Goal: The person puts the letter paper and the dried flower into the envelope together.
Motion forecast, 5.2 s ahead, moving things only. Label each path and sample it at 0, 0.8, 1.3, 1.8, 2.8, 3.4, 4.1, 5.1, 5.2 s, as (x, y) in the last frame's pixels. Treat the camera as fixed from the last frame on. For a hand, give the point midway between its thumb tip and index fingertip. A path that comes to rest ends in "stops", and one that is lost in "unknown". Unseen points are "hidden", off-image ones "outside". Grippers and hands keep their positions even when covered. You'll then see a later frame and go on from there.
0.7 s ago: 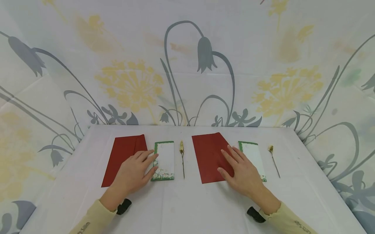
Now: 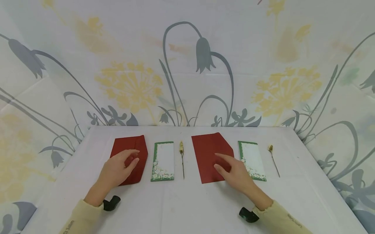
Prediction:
left hand: (140, 156) (131, 156) (135, 158) stops
right hand: (216, 160) (200, 159) (182, 158) (167, 157) (145, 156) (140, 159) (142, 165) unknown

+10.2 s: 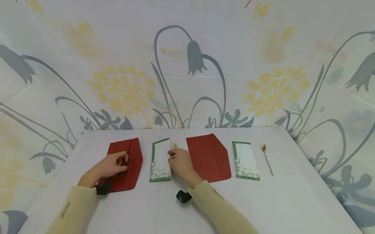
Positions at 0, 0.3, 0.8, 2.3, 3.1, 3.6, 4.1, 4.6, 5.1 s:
green-bordered letter paper: (161, 160) (161, 160) (159, 159) (136, 165) (135, 164) stops
right hand: (170, 155) (171, 154) (168, 152) (145, 159) (143, 159) (142, 158) (142, 159) (140, 158) (138, 160)

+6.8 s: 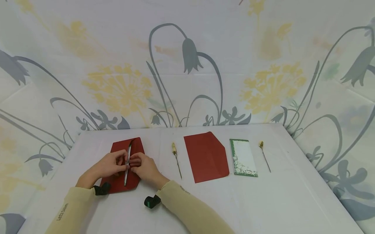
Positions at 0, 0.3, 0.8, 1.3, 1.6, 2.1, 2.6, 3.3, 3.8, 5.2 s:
dried yellow flower: (176, 158) (176, 158) (176, 158) (176, 158) (176, 158) (176, 158) (177, 158) (172, 161) (171, 160) (158, 155)
right hand: (133, 163) (133, 164) (136, 161) (146, 151) (162, 147) (180, 152) (180, 158) (175, 160) (175, 159) (158, 155)

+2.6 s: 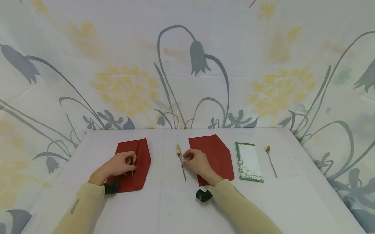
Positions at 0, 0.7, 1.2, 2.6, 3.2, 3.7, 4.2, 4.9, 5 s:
dried yellow flower: (181, 160) (176, 163) (176, 161) (162, 156) (155, 156) (148, 154) (142, 157) (138, 160) (137, 160)
right hand: (185, 160) (180, 162) (180, 160) (163, 156) (156, 155) (149, 155) (145, 158) (141, 160) (141, 160)

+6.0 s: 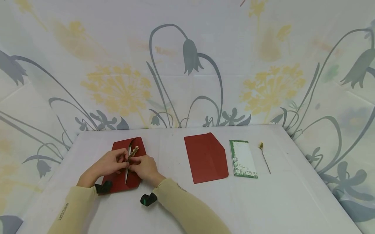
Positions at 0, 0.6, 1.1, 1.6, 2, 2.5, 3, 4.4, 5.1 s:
right hand: (131, 162) (135, 155) (133, 158) (134, 155) (132, 154) (136, 152) (146, 148) (194, 145) (219, 154)

